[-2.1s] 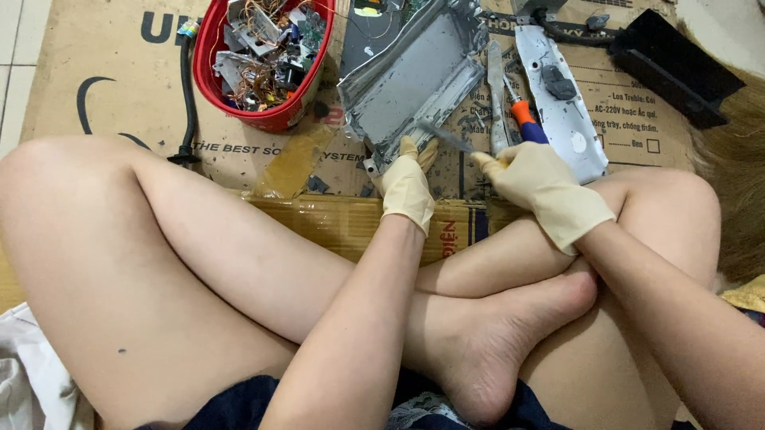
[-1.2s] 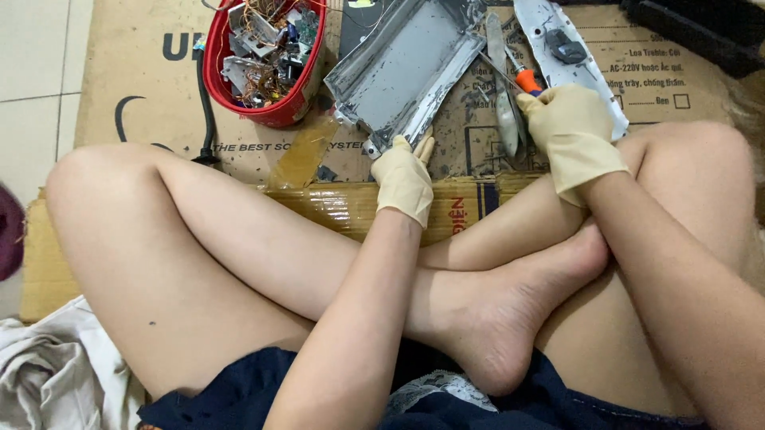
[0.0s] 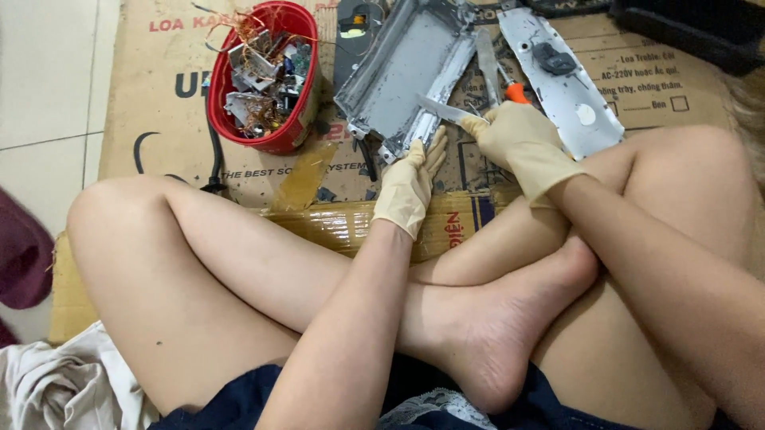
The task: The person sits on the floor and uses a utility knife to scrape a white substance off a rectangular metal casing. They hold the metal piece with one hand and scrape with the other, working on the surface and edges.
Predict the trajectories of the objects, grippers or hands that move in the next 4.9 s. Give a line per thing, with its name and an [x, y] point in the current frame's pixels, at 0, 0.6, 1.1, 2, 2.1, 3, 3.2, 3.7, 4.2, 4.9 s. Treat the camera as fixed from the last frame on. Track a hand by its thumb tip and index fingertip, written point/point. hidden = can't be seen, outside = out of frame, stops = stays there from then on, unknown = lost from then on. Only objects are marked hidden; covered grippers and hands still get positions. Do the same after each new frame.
gray rectangular metal casing: [404, 72] [410, 73] [409, 75] [414, 72] [416, 73] [416, 77] [419, 77] [418, 78] [412, 75] [412, 71]
yellow-handled knife: [460, 117] [466, 112] [454, 126] [450, 124] [450, 129] [445, 130] [443, 132] [446, 129] [433, 136] [463, 94]
left hand: [418, 139]/[432, 128] [420, 139]/[437, 133] [421, 144]/[415, 150] [424, 133]/[436, 129] [428, 138]/[429, 134] [434, 138]/[437, 135] [435, 144]/[428, 146] [441, 141]/[437, 135] [438, 131]/[427, 134] [434, 124]/[448, 122]
right hand: [463, 119]/[480, 134] [475, 116]/[485, 128] [463, 132]/[478, 142] [458, 134]/[472, 148] [454, 137]/[469, 152] [454, 132]/[467, 158] [454, 140]/[468, 167] [453, 136]/[465, 151] [441, 146]/[456, 168] [459, 108]/[477, 142]

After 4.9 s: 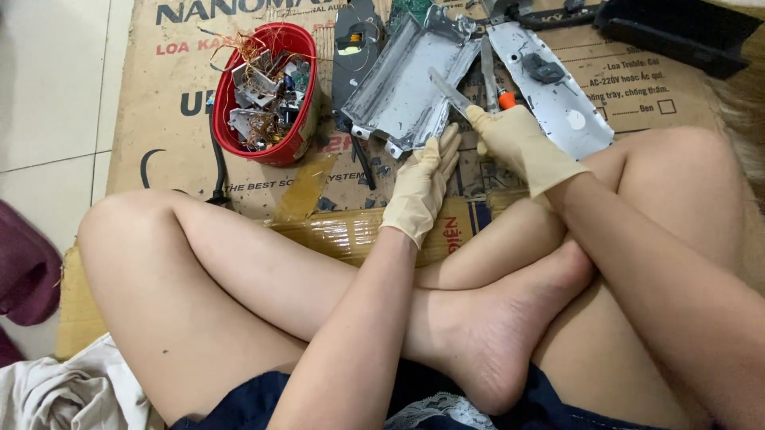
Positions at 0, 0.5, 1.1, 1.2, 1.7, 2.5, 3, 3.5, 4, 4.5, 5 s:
gray rectangular metal casing: [411, 81] [415, 85] [418, 89] [416, 86] [414, 76] [425, 72] [425, 70] [424, 70] [424, 73] stops
yellow-handled knife: [463, 104] [446, 138] [448, 142] [441, 149] [463, 136] [470, 145] [469, 141] [460, 141] [457, 150] stops
left hand: [433, 134]/[448, 131] [436, 149]/[431, 145] [436, 155]/[434, 151] [436, 150]/[433, 147] [418, 136]/[407, 133] [418, 148]/[406, 131] [420, 150]/[412, 134] [422, 145]/[411, 138] [419, 148]/[407, 141] [418, 158]/[406, 147] [419, 154]/[407, 149]
right hand: [458, 117]/[477, 150] [460, 138]/[473, 155] [457, 149]/[472, 162] [450, 158]/[468, 171] [468, 141]/[494, 152] [480, 146]/[503, 160] [480, 143]/[502, 157] [468, 147]/[489, 154] [465, 154]/[481, 166] [465, 159]/[481, 174] [462, 159]/[479, 175]

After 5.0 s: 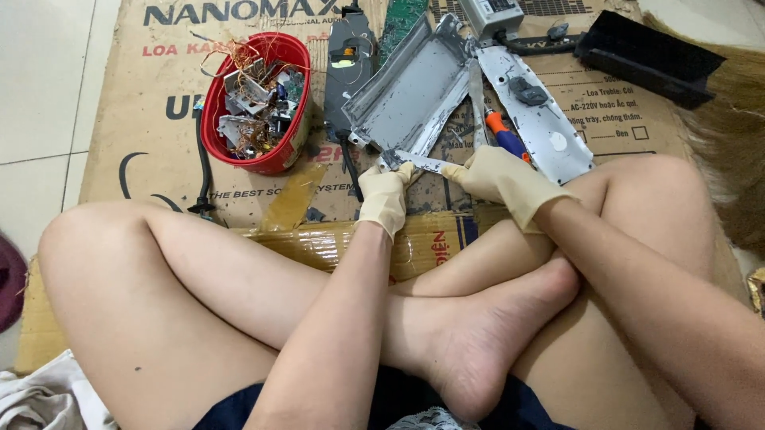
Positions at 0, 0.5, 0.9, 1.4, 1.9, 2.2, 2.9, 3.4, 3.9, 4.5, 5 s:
gray rectangular metal casing: [409, 91] [408, 91] [407, 91] [408, 93] [408, 92] [407, 88] [408, 90] [405, 85] [404, 87] [386, 83] [400, 63]
yellow-handled knife: [439, 166] [457, 128] [451, 151] [446, 167] [451, 163] [459, 166] [439, 175] [448, 169] [455, 171] [452, 160] [471, 123]
left hand: [403, 166]/[391, 160] [401, 166]/[389, 156] [402, 169]/[382, 154] [393, 163]/[389, 150] [378, 144]/[382, 158] [378, 140]/[387, 152] [383, 145]/[389, 155] [387, 144]/[399, 154] [385, 147]/[399, 156] [397, 143]/[401, 151] [398, 141]/[408, 150]
right hand: [446, 171]/[462, 187] [463, 135]/[473, 156] [459, 153]/[478, 161] [456, 169]/[474, 186] [461, 168]/[474, 169] [471, 170]/[489, 176] [452, 179]/[459, 188] [470, 175]/[470, 171] [462, 179]/[478, 186] [475, 170]/[476, 176] [476, 130]/[494, 141]

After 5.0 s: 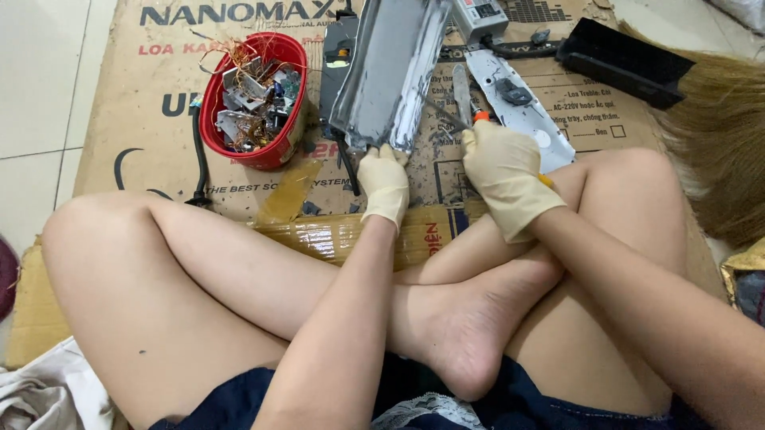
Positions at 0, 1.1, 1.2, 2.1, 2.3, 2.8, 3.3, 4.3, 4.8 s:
gray rectangular metal casing: [390, 66] [360, 61] [366, 63] [398, 98] [400, 96] [396, 97] [394, 103] [392, 89] [383, 104]
yellow-handled knife: [459, 124] [461, 125] [460, 133] [470, 127] [470, 127] [451, 153] [437, 125] [508, 105] [568, 72]
left hand: [388, 142]/[399, 151] [368, 141]/[372, 141] [368, 141]/[371, 144] [394, 160]/[394, 168] [384, 160]/[388, 165] [372, 146]/[379, 161] [398, 159]/[391, 165] [389, 157]/[377, 153] [382, 167]/[364, 169]
right hand: [465, 131]/[481, 142] [467, 139]/[463, 142] [470, 139]/[465, 140] [468, 144]/[475, 143] [467, 144]/[475, 142] [455, 167]/[457, 162] [426, 137]/[431, 151] [496, 96]/[477, 124] [535, 89]/[531, 112]

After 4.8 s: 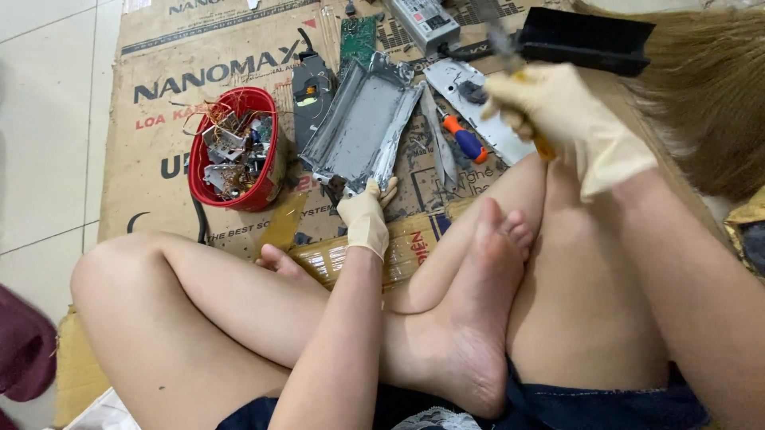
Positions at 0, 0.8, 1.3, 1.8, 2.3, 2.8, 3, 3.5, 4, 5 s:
yellow-handled knife: [514, 68] [429, 150] [415, 166] [418, 140] [401, 168] [409, 170] [408, 168] [408, 169] [405, 166] [409, 159]
left hand: [370, 184]/[355, 189] [370, 183]/[353, 186] [369, 175]/[354, 175] [385, 171]/[380, 171] [392, 177]/[382, 180] [379, 164]/[376, 169] [358, 162]/[370, 174] [356, 141]/[366, 171] [348, 157]/[359, 170] [346, 156]/[355, 174]
right hand: [487, 89]/[489, 111] [428, 168]/[435, 176] [407, 181]/[422, 191] [412, 150]/[423, 152] [403, 174]/[421, 176] [410, 173]/[426, 179] [412, 178]/[426, 173] [408, 178]/[424, 176] [408, 169]/[425, 176] [407, 167]/[423, 170]

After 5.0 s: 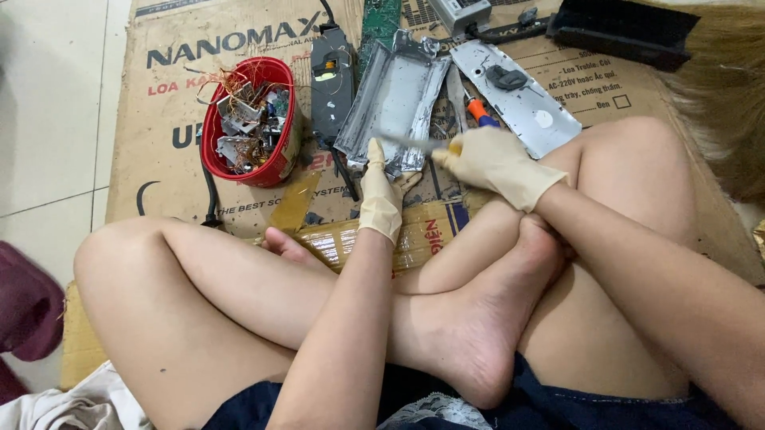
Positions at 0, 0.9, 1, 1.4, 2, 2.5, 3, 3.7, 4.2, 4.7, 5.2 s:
yellow-handled knife: [439, 146] [438, 164] [439, 164] [438, 167] [440, 160] [438, 164] [442, 150] [439, 159] [441, 151] [438, 161] [440, 162]
right hand: [437, 153]/[452, 158] [438, 174]/[456, 170] [439, 164]/[455, 167] [439, 178]/[456, 173] [442, 170]/[458, 165] [440, 173]/[458, 171] [443, 158]/[466, 157] [441, 169]/[456, 166] [441, 160]/[462, 157] [442, 170]/[454, 171] [442, 172]/[458, 168]

